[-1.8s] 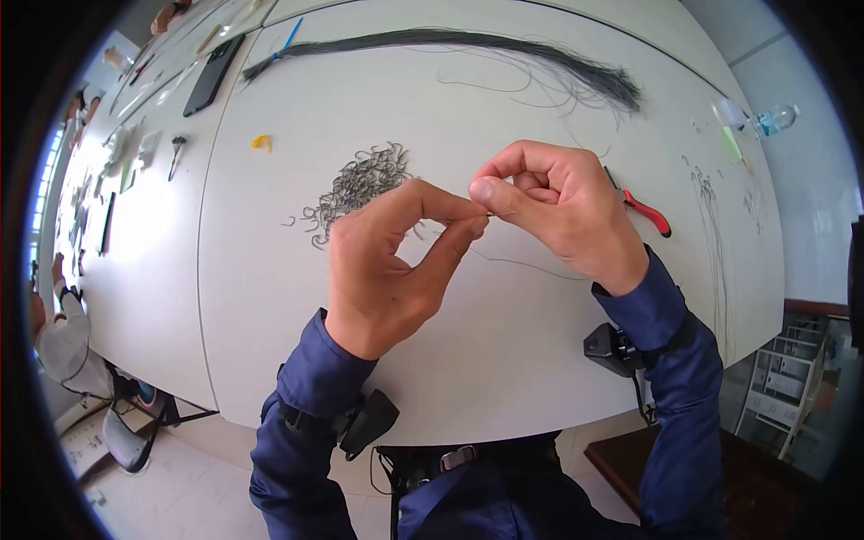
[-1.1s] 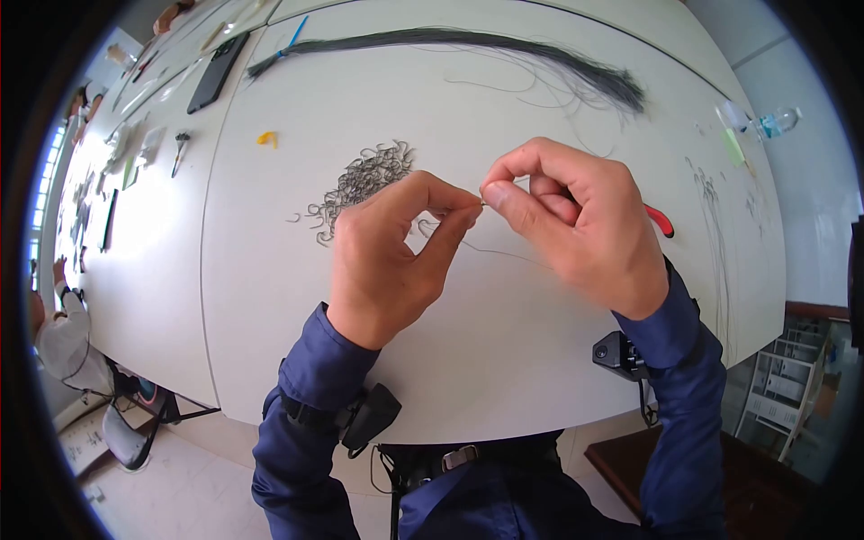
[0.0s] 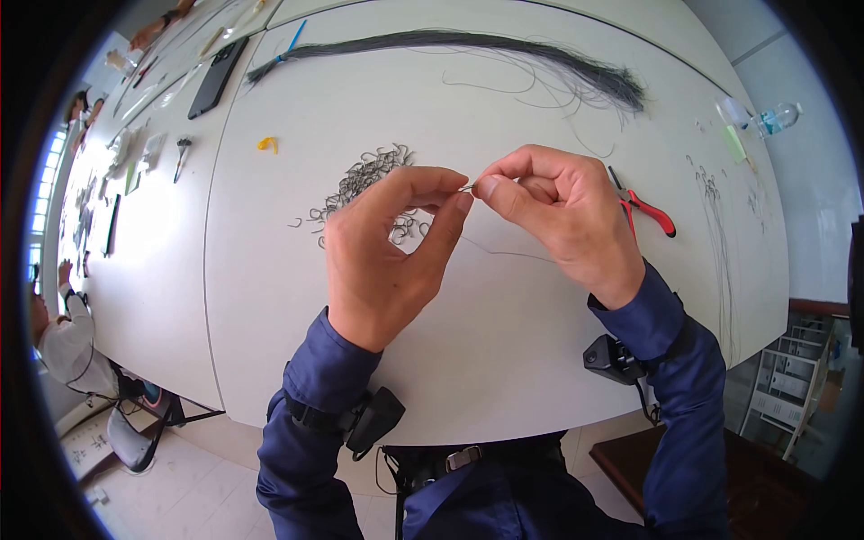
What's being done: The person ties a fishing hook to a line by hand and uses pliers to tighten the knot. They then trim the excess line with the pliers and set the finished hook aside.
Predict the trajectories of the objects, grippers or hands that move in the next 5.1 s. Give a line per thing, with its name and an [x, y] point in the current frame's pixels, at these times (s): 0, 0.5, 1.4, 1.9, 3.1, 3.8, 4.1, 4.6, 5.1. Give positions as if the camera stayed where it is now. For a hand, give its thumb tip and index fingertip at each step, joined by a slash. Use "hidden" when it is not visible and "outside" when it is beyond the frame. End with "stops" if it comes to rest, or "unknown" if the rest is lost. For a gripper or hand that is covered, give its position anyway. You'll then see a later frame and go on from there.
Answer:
small metal fishing hook: [468, 188] [470, 187] [467, 191] [475, 198] [478, 198] [479, 206] [472, 198] [478, 199] [363, 143]
single strand of dark fishing line: [508, 252] [506, 252] [473, 242] [476, 245] [476, 248] [516, 271] [515, 268] [516, 267] [469, 134]
left hand: [460, 203]/[453, 185] [455, 201]/[450, 192] [451, 203]/[451, 195] [453, 209]/[455, 200] [459, 210]/[456, 204] [463, 219]/[460, 216] [459, 209]/[452, 202] [459, 211]/[458, 202] [345, 146]/[364, 155]
right hand: [488, 187]/[483, 194] [486, 188]/[482, 195] [487, 222]/[493, 210] [501, 223]/[505, 218] [503, 231]/[503, 220] [483, 215]/[485, 218] [484, 204]/[486, 209] [489, 201]/[489, 212] [597, 130]/[575, 135]

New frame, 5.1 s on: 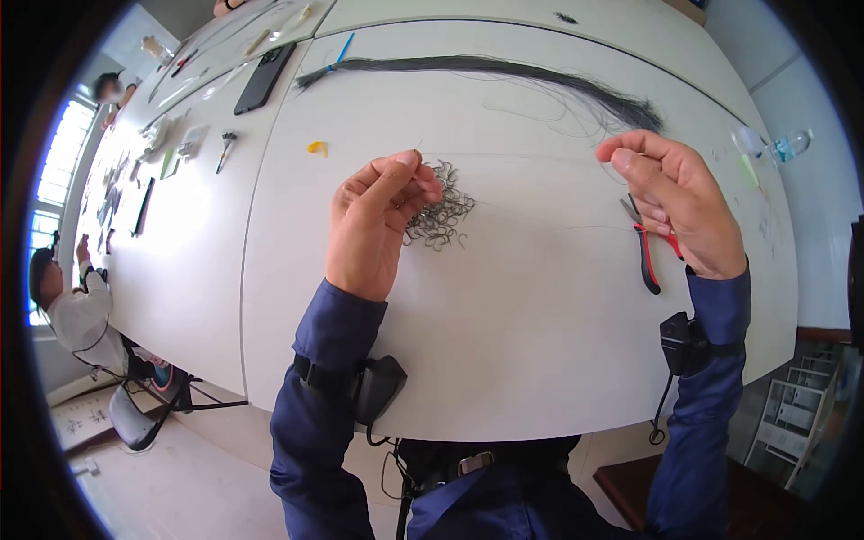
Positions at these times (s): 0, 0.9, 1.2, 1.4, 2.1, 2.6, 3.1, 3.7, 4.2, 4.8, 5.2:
red and black pliers: [645, 235] [645, 235] [645, 235] [645, 235] [559, 228] [540, 226] [701, 167] [810, 236] [679, 207] [541, 194] [573, 174]
small metal fishing hook: [419, 157] [464, 177] [465, 175] [479, 181] [493, 191] [491, 190] [483, 189] [483, 191] [502, 197] [508, 203] [495, 192]
single strand of dark fishing line: [513, 158] [468, 202] [518, 218] [527, 197] [524, 168] [521, 166] [564, 157] [619, 174] [587, 212] [642, 214] [545, 224]
left hand: [403, 157]/[418, 167] [440, 180]/[456, 183] [445, 178]/[460, 183] [464, 182]/[474, 191] [479, 189]/[491, 202] [482, 192]/[491, 200] [476, 187]/[482, 199] [476, 187]/[480, 200] [491, 198]/[504, 213] [491, 203]/[506, 219] [484, 193]/[496, 204]
right hand: [619, 161]/[601, 164] [478, 223]/[489, 211] [545, 228]/[548, 194] [634, 241]/[649, 203] [551, 225]/[556, 212] [525, 227]/[541, 214] [703, 167]/[687, 170] [822, 217]/[809, 215] [658, 213]/[647, 188] [520, 202]/[526, 208] [541, 185]/[548, 178]

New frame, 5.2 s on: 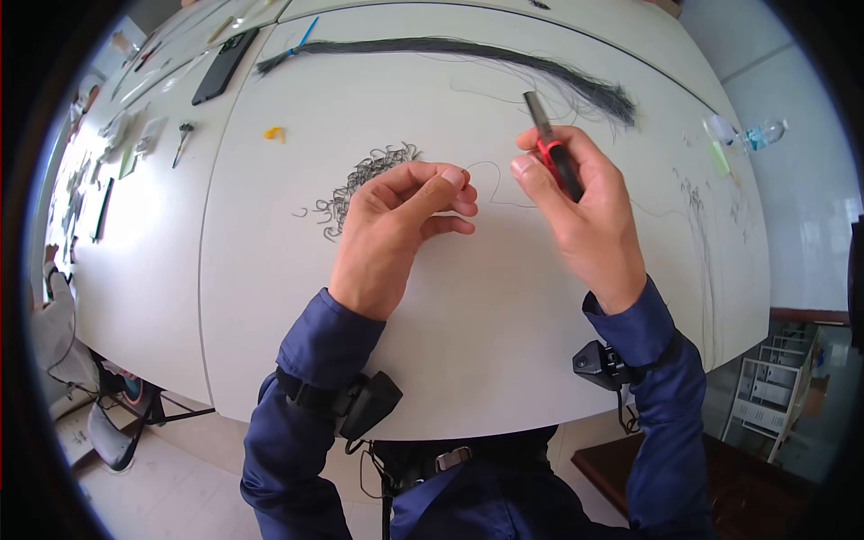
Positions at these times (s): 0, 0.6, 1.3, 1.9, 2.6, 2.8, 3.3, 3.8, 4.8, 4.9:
red and black pliers: [551, 151] [524, 166] [526, 168] [526, 174] [520, 210] [527, 206] [517, 212] stops
small metal fishing hook: [464, 171] [484, 185] [492, 192] [483, 198] [464, 189] stops
single strand of dark fishing line: [520, 205] [639, 201] [642, 203] [644, 205] [625, 200] stops
left hand: [453, 172]/[465, 185] [463, 180]/[481, 186] [461, 181]/[465, 158] [460, 206]/[466, 195] [446, 195]/[442, 187] [448, 195]/[444, 187] [447, 194]/[444, 189] [441, 193]/[439, 192] stops
right hand: [515, 164]/[521, 157] [499, 183]/[494, 173] [511, 185]/[490, 173] [512, 172]/[502, 179] [499, 218]/[517, 198] [503, 212]/[524, 194] [494, 220]/[516, 199] stops

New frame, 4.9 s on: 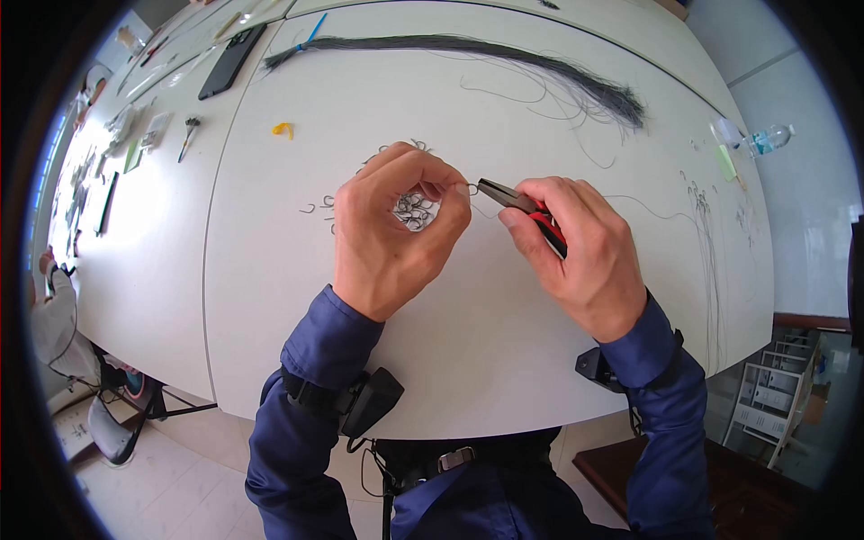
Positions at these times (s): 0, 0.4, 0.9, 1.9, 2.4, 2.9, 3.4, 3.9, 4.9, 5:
red and black pliers: [532, 211] [527, 214] [532, 211] [529, 213] [529, 212] [529, 214] [541, 198] [550, 203] [561, 276] [561, 276]
small metal fishing hook: [473, 188] [474, 190] [474, 188] [475, 190] [475, 189] [477, 189] [501, 206] [506, 207] [522, 207] [522, 216]
left hand: [451, 191]/[449, 189] [451, 192]/[450, 191] [456, 191]/[450, 189] [456, 193]/[451, 191] [457, 192]/[451, 190] [458, 192]/[453, 192] [480, 210]/[481, 200] [467, 209]/[480, 200] [485, 210]/[495, 200] [488, 215]/[499, 204]
right hand: [509, 216]/[531, 198] [504, 221]/[527, 202] [506, 216]/[529, 198] [505, 219]/[527, 201] [505, 217]/[528, 202] [505, 219]/[526, 204] [511, 207]/[512, 209] [519, 211]/[518, 214] [547, 237]/[545, 216] [543, 212]/[528, 217]

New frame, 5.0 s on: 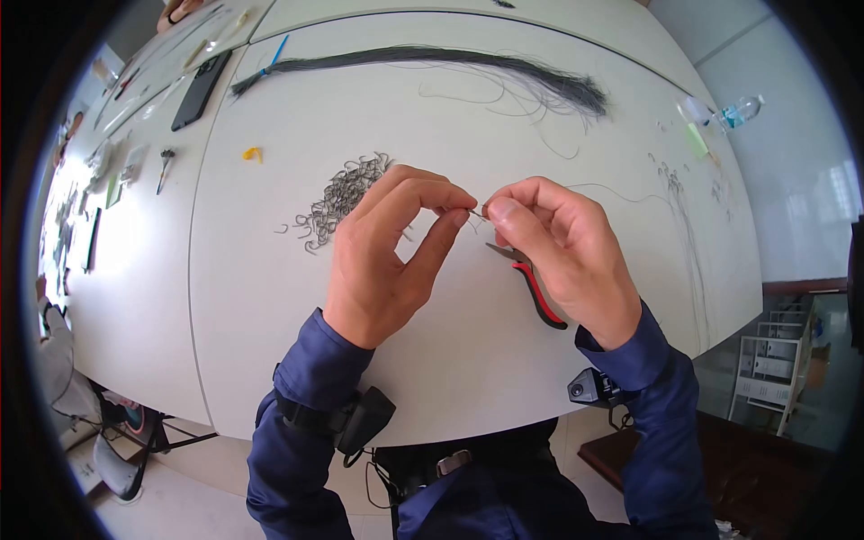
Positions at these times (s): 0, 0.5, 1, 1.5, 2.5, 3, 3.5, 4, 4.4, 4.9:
single strand of dark fishing line: [606, 189] [583, 183] stops
left hand: [448, 217]/[456, 205] [454, 223]/[458, 207] [452, 224]/[456, 212] [468, 219]/[464, 208] stops
right hand: [498, 208]/[487, 215] [500, 204]/[482, 233] [493, 212]/[484, 250] [497, 205]/[491, 216] [497, 207]/[479, 236] [497, 204]/[483, 238] [495, 206]/[481, 236] [492, 208]/[474, 226] stops

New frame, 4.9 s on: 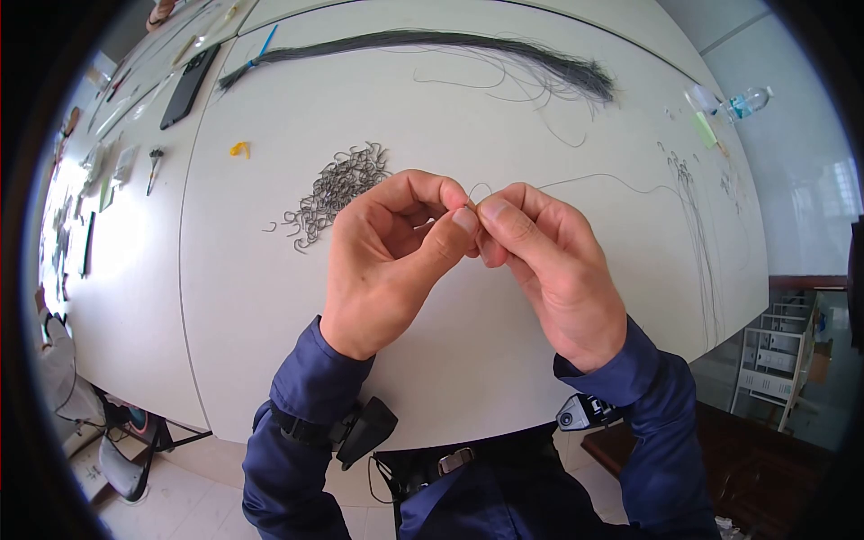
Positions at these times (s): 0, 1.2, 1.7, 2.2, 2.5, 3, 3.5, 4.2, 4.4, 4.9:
small metal fishing hook: [475, 209] [480, 213] [481, 217] [485, 224] [483, 227] [485, 222] [491, 216] [487, 210] stops
single strand of dark fishing line: [599, 174] [601, 175] [602, 175] [602, 175] [602, 175] [604, 173] [604, 173] [612, 176] [620, 178] [634, 181]
left hand: [470, 219]/[469, 209] [458, 223]/[466, 203] [469, 224]/[471, 204] [457, 232]/[465, 217] [465, 236]/[462, 220] [459, 233]/[466, 215] [481, 229]/[476, 215] [462, 210]/[474, 213] stops
right hand: [495, 203]/[476, 223] [507, 204]/[499, 249] [508, 208]/[514, 248] [510, 209]/[511, 248] [508, 211]/[511, 253] [508, 208]/[502, 247] [503, 209]/[504, 226] [506, 197]/[492, 228] stops

